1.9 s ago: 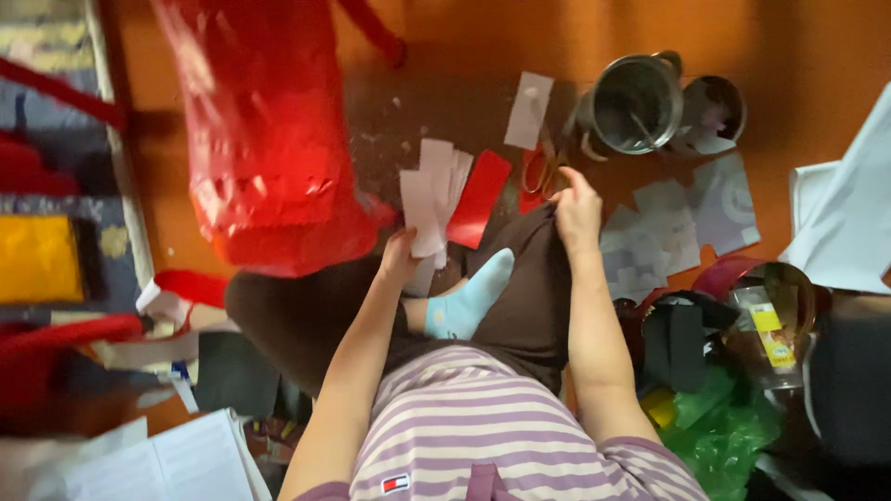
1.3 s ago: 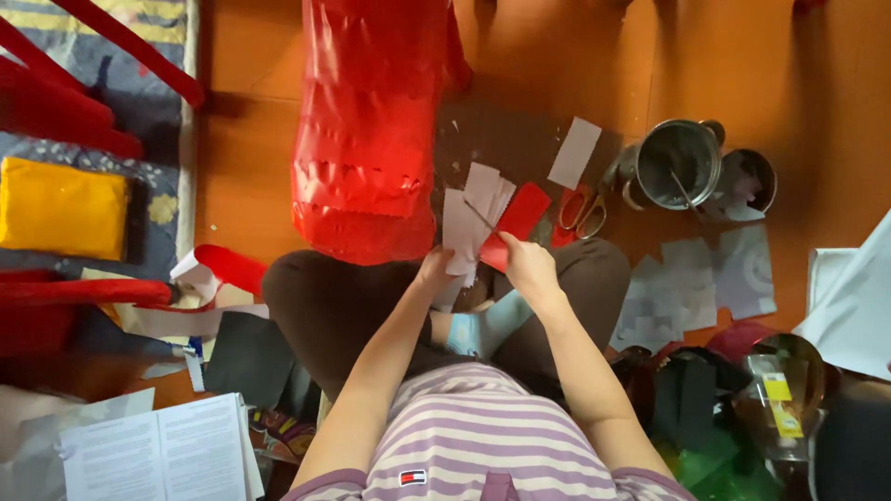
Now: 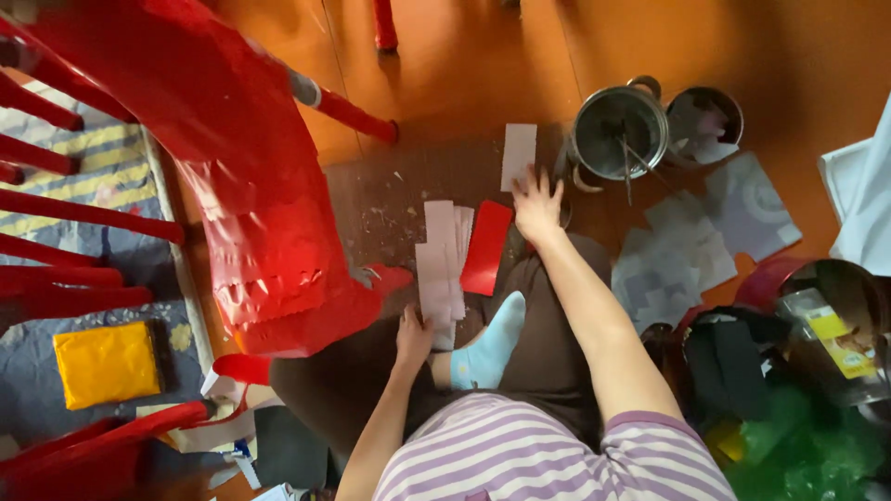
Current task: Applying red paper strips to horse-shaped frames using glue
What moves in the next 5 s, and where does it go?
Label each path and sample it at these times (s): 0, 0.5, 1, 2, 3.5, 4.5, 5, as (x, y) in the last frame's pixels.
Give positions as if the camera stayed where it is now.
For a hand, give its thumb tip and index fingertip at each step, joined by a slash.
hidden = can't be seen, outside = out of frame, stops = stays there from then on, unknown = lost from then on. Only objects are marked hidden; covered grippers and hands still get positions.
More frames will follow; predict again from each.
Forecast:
red paper strip with white back: (518, 156) (502, 167) (393, 286) outside outside outside hidden
left hand: (431, 316)/(415, 303) (437, 314)/(433, 292) (363, 349)/(357, 346) outside outside outside (271, 335)/(308, 302)
right hand: (517, 201)/(513, 180) (506, 186)/(507, 184) (391, 271)/(388, 280) outside outside outside (426, 273)/(428, 269)

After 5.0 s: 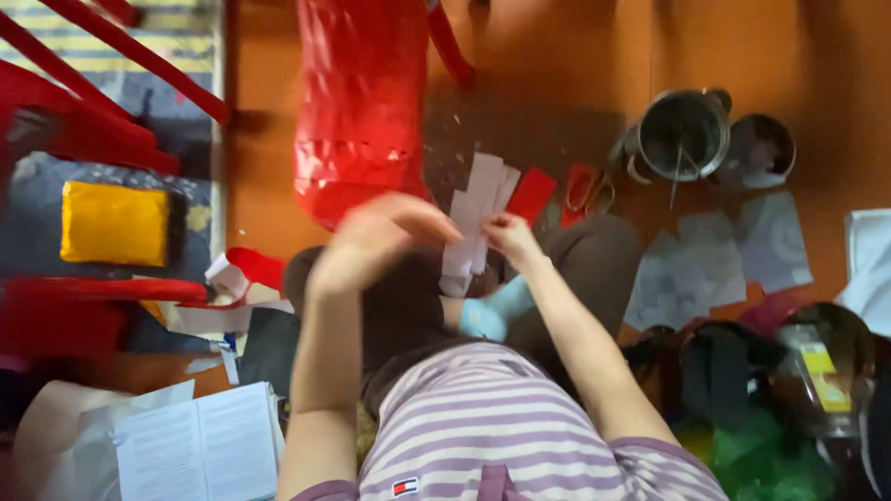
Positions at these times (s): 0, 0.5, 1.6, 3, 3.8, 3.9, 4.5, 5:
thin glue brush: (675, 175) (701, 155) (629, 130) (495, 267) (501, 209) (500, 211) (692, 165) hidden
red paper strip with white back: (462, 234) (462, 234) (484, 213) (479, 220) (479, 231) (479, 232) (486, 218) (514, 196)
left hand: (396, 199)/(433, 181) (457, 254)/(435, 246) (464, 226)/(469, 223) (468, 233)/(469, 239) (470, 247)/(480, 249) (468, 248)/(478, 250) (472, 218)/(484, 221) (489, 221)/(470, 182)
right hand: (484, 222)/(486, 219) (669, 182)/(684, 164) (612, 181)/(605, 174) (535, 317)/(524, 298) (516, 259)/(511, 232) (513, 259)/(508, 233) (672, 189)/(674, 168) (523, 198)/(507, 189)

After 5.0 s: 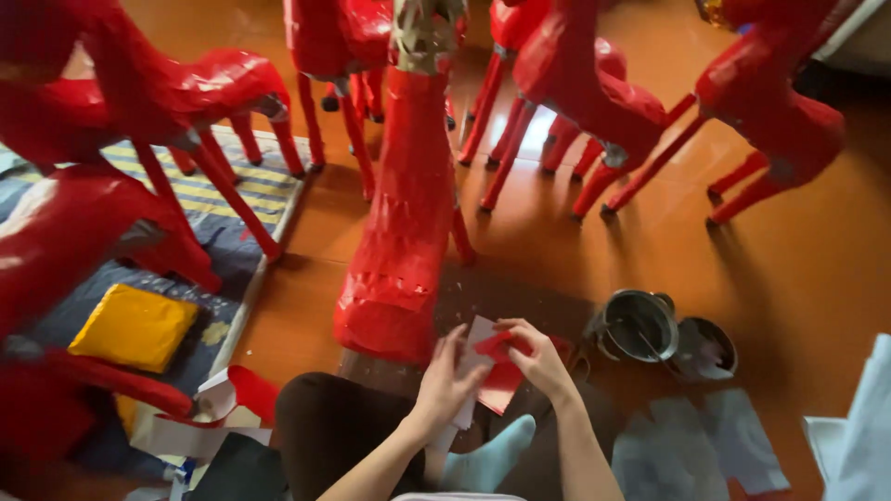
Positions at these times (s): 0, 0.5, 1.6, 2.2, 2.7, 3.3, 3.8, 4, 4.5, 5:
red paper strip with white back: (498, 345) (430, 217) (422, 87) (420, 90) (415, 77) (410, 85) hidden hidden hidden hidden
left hand: (477, 364)/(465, 332) (377, 213)/(380, 209) (382, 63)/(388, 76) (368, 84)/(373, 66) (374, 60)/(406, 94) (367, 73)/(399, 84) (386, 277)/(397, 277) (482, 402)/(484, 390) (465, 416)/(449, 402) (453, 404)/(450, 400)
right hand: (505, 349)/(493, 340) (474, 239)/(477, 227) (452, 81)/(453, 80) (460, 109)/(460, 73) (444, 61)/(460, 50) (441, 101)/(446, 87) (529, 333)/(531, 326) (570, 377)/(574, 377) (615, 339)/(630, 340) (625, 362)/(629, 355)

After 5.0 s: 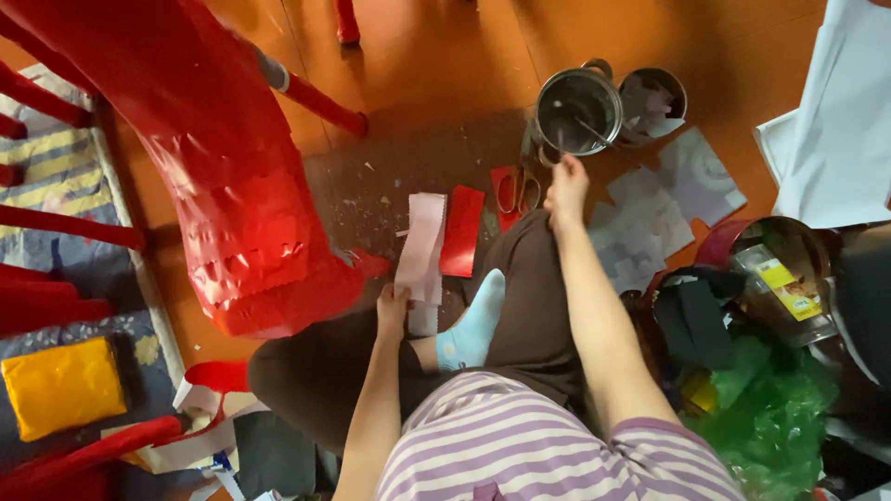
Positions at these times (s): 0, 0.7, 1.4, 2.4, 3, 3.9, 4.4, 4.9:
thin glue brush: (546, 143) (531, 140) (420, 243) (447, 306) (404, 233) (517, 169) hidden hidden
red paper strip with white back: (419, 248) (427, 245) (402, 255) (409, 249) (410, 258) (407, 258) (424, 252) (136, 142)
left hand: (407, 287)/(403, 284) (423, 266)/(412, 237) (412, 291)/(407, 281) (444, 296)/(416, 278) (415, 283)/(414, 281) (414, 303)/(413, 295) (427, 262)/(428, 247) outside/(9, 216)
right hand: (557, 166)/(560, 154) (528, 181)/(516, 177) (459, 262)/(443, 249) (480, 335)/(474, 326) (433, 265)/(426, 254) (467, 205)/(467, 187) (514, 179)/(485, 170) (310, 104)/(295, 60)

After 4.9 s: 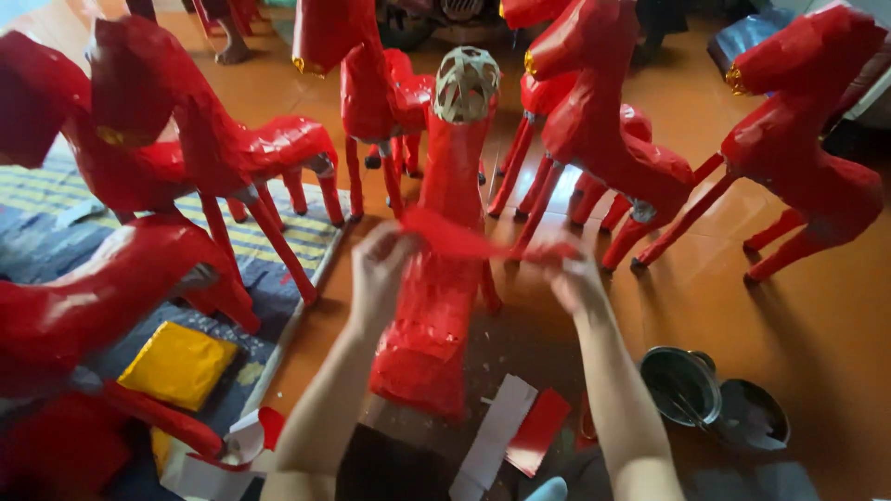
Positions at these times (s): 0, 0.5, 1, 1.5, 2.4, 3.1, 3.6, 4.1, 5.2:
red horse frame with bare woven head: (439, 264) (439, 264) (439, 264) (439, 264) (439, 264) (439, 264) (439, 264) (439, 264) (471, 249)
red paper strip with white back: (466, 241) (457, 121) (465, 127) (463, 127) (463, 130) (464, 129) (478, 125) (484, 123) hidden
left hand: (419, 236)/(423, 240) (400, 117)/(407, 131) (421, 109)/(424, 128) (429, 114)/(428, 121) (406, 131)/(416, 121) (419, 87)/(439, 97) (394, 87)/(444, 109) (340, 297)/(332, 275) (394, 379)/(385, 353)
right hand: (535, 267)/(545, 245) (505, 131)/(508, 130) (498, 134)/(496, 141) (492, 142)/(487, 143) (498, 159)/(499, 151) (505, 108)/(507, 108) (481, 126)/(473, 125) (534, 258)/(501, 270) (502, 314)/(519, 309)

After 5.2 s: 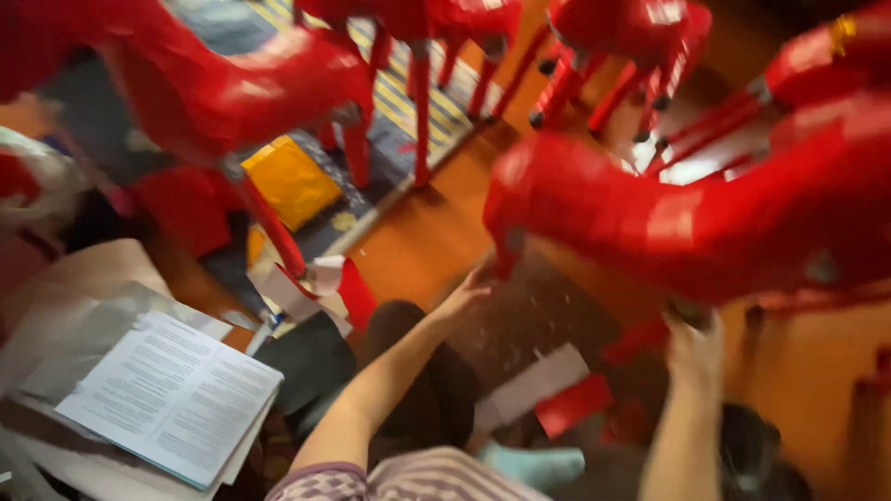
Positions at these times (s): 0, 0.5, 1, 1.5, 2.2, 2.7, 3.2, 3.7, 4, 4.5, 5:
red horse frame with bare woven head: (682, 223) (720, 263) (697, 260) (722, 271) (712, 323) stops
thin glue brush: hidden hidden hidden hidden hidden (744, 465) (756, 472) (729, 454) (732, 440) (557, 360) (521, 422)
red paper strip with white back: hidden (809, 293) (726, 242) (697, 226) (668, 215) (668, 215) hidden hidden hidden hidden hidden
red paper strip with white back: hidden (545, 386) (545, 386) (545, 386) (545, 386) (545, 386) (532, 367) (525, 373) (521, 373) (523, 362) (524, 363)
left hand: (494, 295)/(492, 266) (559, 321)/(554, 300) (559, 314)/(558, 292) (573, 305)/(574, 287) (514, 358)/(514, 344) (536, 411)/(527, 377) (511, 399)/(508, 375) (522, 390)/(509, 384) (507, 381)/(503, 376) (510, 371)/(502, 370) (506, 388)/(499, 387)
right hand: (658, 301)/(679, 306) (593, 321)/(610, 307) (623, 331)/(643, 335) (627, 341)/(656, 337) (665, 412)/(680, 405) (728, 471)/(732, 476) (752, 489)/(750, 486) (717, 486)/(728, 490) (709, 474)/(700, 464) (563, 402)/(560, 381) (533, 465)/(529, 449)

